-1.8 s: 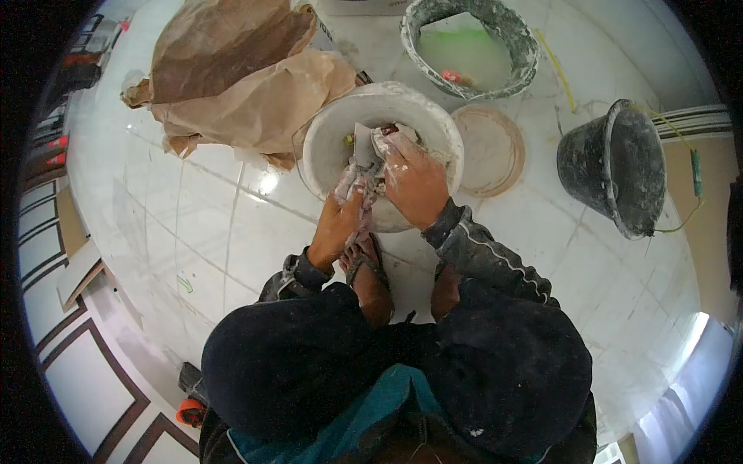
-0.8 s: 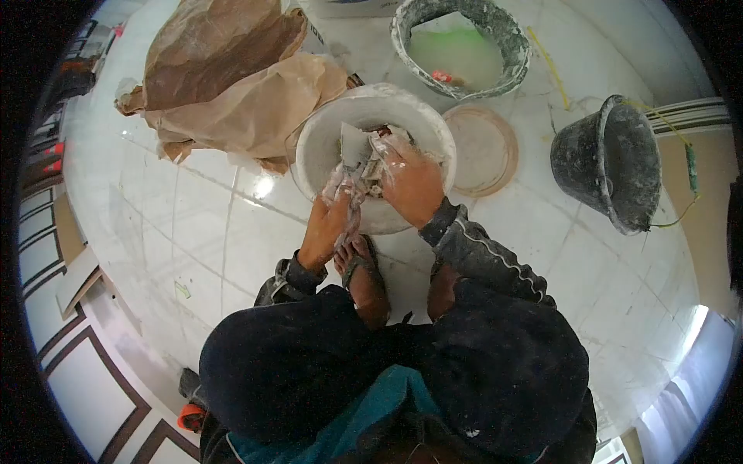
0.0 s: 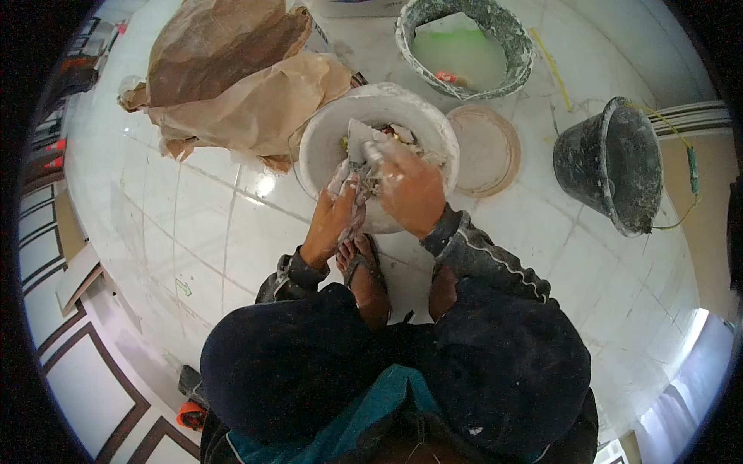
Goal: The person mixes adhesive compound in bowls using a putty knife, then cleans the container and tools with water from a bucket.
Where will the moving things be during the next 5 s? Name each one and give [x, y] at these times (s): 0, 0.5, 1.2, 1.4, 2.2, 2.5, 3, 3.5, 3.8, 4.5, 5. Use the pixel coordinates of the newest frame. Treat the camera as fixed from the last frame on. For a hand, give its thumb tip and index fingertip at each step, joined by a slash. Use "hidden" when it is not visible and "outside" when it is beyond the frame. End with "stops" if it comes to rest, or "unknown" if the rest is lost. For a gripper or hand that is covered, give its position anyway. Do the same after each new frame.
metal putty knife: [356, 167] [360, 174] [355, 170] [348, 166] [365, 170] [367, 174] [358, 167] [355, 171] [349, 163] [333, 175] [299, 174]
brown sandpaper piece: [373, 152] [365, 146] [387, 136] [390, 135] [370, 151] [376, 140] [378, 155] [392, 142] [435, 141] [425, 138] [411, 163]
left hand: [356, 182]/[363, 169] [355, 185]/[361, 172] [349, 180]/[353, 164] [338, 181]/[343, 167] [359, 186]/[368, 178] [358, 191]/[366, 181] [341, 175]/[352, 166] [342, 180]/[351, 171] [335, 183]/[342, 170] [333, 198]/[331, 178] [294, 185]/[308, 190]
right hand: [388, 175]/[383, 152] [380, 167]/[372, 145] [396, 160]/[388, 136] [406, 159]/[401, 133] [386, 171]/[378, 149] [397, 154]/[388, 133] [394, 177]/[392, 148] [400, 168]/[401, 152] [437, 154]/[432, 139] [440, 153]/[431, 122] [423, 182]/[422, 157]

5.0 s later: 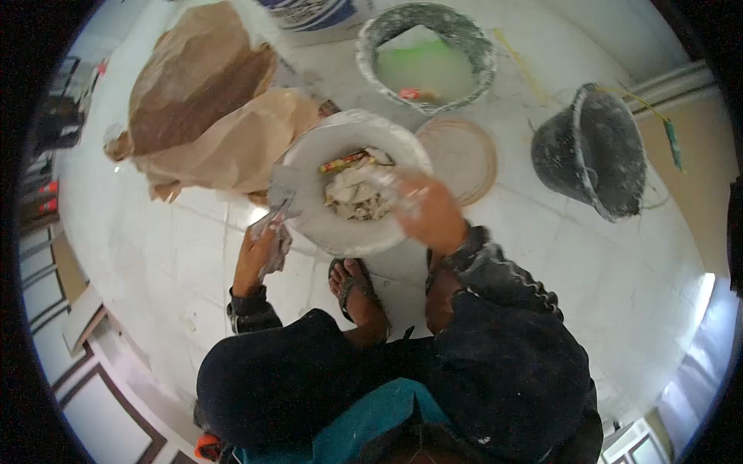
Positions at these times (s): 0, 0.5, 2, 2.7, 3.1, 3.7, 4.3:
metal putty knife: [279, 209] [282, 213] [392, 54] [397, 62] [416, 71] [411, 67] [412, 64]
brown sandpaper piece: [384, 186] [401, 216] [379, 197] stops
orange-handled paintbrush: [417, 95] [417, 95] [472, 21] [457, 46] [438, 65] [455, 61] [447, 58]
left hand: [275, 220]/[290, 223] [296, 226]/[286, 220] [393, 47]/[384, 63] [398, 72]/[398, 68] [411, 85]/[395, 80] [414, 73]/[407, 73] [414, 73]/[405, 64]
right hand: [395, 203]/[392, 179] [403, 207]/[410, 188] [461, 49]/[464, 45] [449, 65]/[459, 68] [443, 92]/[442, 82] [463, 94]/[451, 78] [440, 79]/[432, 65]

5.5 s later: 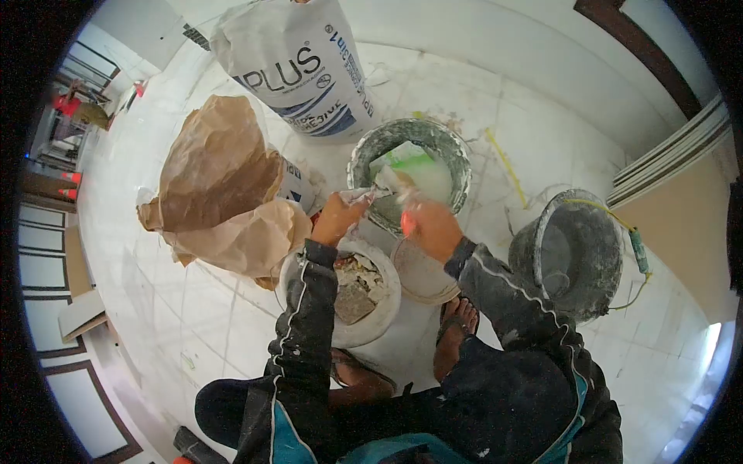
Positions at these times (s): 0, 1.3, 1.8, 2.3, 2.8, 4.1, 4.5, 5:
metal putty knife: [376, 193] [389, 196] [395, 195] [389, 197] hidden [382, 147] [382, 147] hidden
orange-handled paintbrush: [405, 203] [415, 200] [431, 189] [410, 205] [442, 184] [460, 159] [474, 151] [481, 154]
shallow tan plastic bowl: [427, 268] [427, 268] [427, 268] [427, 268] [427, 268] [443, 288] [427, 287] [369, 123]
left hand: [367, 203]/[367, 205] [377, 215]/[379, 193] [382, 216]/[385, 194] [380, 214]/[384, 195] [360, 132]/[366, 122] [428, 307]/[436, 313] [369, 316]/[394, 310] [348, 114]/[344, 104]
right hand: [407, 218]/[406, 205] [411, 219]/[409, 211] [423, 205]/[426, 199] [420, 216]/[416, 208] [440, 193]/[441, 181] [464, 161]/[463, 156] [479, 157]/[481, 151] [489, 154]/[491, 154]

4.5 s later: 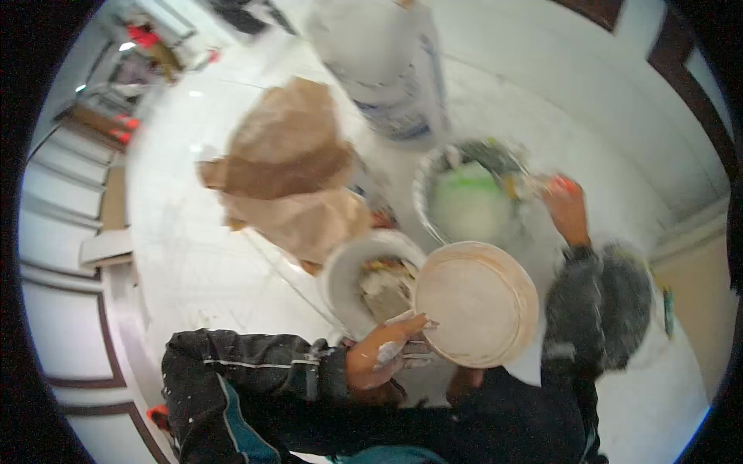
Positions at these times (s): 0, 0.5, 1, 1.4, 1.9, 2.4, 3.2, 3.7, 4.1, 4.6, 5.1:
orange-handled paintbrush: [540, 186] [546, 189] [509, 200] [522, 195] [517, 171] [494, 171] [443, 177] [448, 159] [477, 156] [455, 185] [461, 184]
shallow tan plastic bowl: [475, 304] [452, 138] [478, 185] [476, 184] [461, 180] [458, 187] stops
left hand: [415, 318]/[435, 320] [437, 124]/[432, 114] [476, 172]/[467, 150] [465, 152]/[458, 143] [417, 152]/[427, 151] [406, 165]/[419, 163] [410, 165]/[423, 167] [405, 167]/[425, 168] [405, 165]/[420, 165] stops
right hand: [543, 192]/[546, 186] [553, 191]/[554, 191] [510, 208]/[506, 196] [527, 206]/[529, 194] [524, 179]/[525, 167] [502, 177]/[497, 166] [442, 183]/[445, 166] [454, 165]/[455, 160] [473, 171]/[475, 167] [465, 188]/[461, 177] [473, 192]/[470, 184]

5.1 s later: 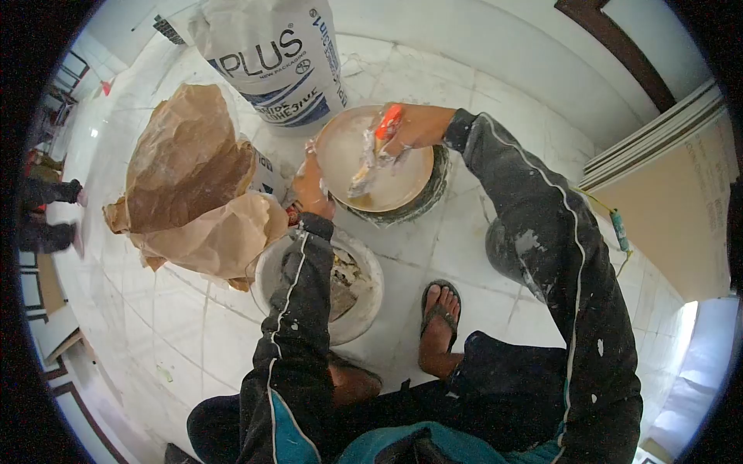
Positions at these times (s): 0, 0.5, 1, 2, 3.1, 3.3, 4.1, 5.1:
orange-handled paintbrush: [374, 154] [372, 116] [372, 151] [391, 108] [361, 127] [368, 112] [377, 156] [355, 128]
right hand: [389, 159]/[384, 152] [373, 127]/[374, 125] [383, 160]/[386, 152] [388, 116]/[389, 114] [368, 133]/[366, 126] [381, 125]/[371, 114] [388, 168]/[387, 164] [356, 138]/[363, 120]

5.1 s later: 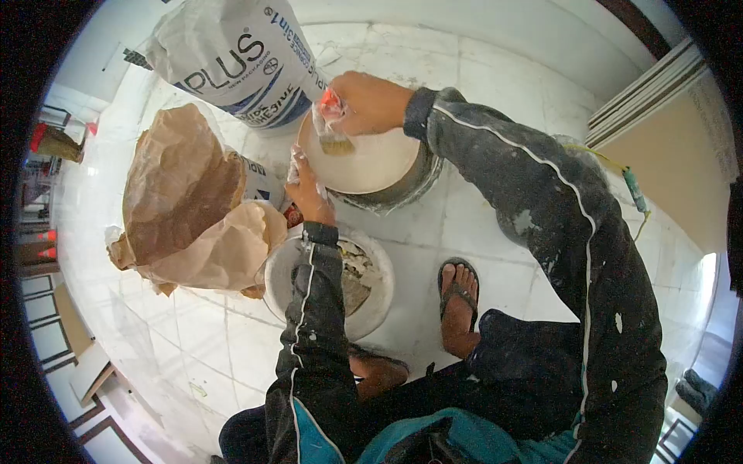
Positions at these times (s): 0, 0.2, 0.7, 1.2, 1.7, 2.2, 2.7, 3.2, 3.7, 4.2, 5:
orange-handled paintbrush: [331, 119] [342, 88] [319, 136] [321, 116] [358, 151] [333, 140] [369, 90] [363, 135] [355, 89] [368, 157] [379, 92]
right hand: [333, 130]/[339, 109] [343, 94]/[349, 87] [326, 140]/[330, 127] [337, 128]/[330, 119] [370, 154]/[361, 144] [340, 142]/[325, 138] [379, 95]/[372, 83] [369, 144]/[363, 134] [364, 90]/[352, 81] [376, 160]/[370, 142] [390, 98]/[381, 90]

